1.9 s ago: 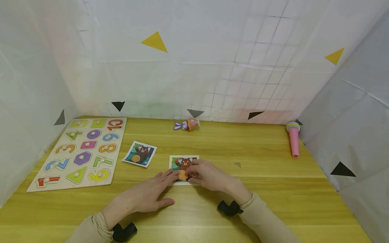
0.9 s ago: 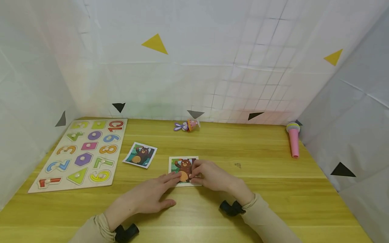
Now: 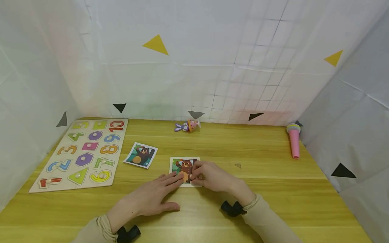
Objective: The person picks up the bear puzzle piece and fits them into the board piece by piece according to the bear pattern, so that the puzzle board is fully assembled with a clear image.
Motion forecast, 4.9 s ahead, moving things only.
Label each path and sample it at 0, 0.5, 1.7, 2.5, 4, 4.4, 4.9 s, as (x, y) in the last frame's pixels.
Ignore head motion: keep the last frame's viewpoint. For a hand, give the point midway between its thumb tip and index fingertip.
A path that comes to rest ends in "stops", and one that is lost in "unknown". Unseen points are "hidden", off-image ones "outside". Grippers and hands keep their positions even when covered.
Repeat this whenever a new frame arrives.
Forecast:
right hand: (195, 183) (196, 182) (236, 186) (236, 184) (236, 181) (234, 180) (233, 180)

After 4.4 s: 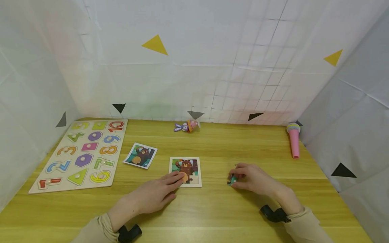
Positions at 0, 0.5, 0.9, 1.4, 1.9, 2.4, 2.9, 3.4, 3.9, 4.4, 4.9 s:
teal and brown corner jigsaw piece: (232, 180) (232, 180) (232, 180) (229, 178) (216, 175) (200, 176) (200, 176) (196, 177) stops
right hand: (234, 181) (233, 180) (233, 181) (231, 181) (219, 176) (203, 178) (203, 179) (199, 178) stops

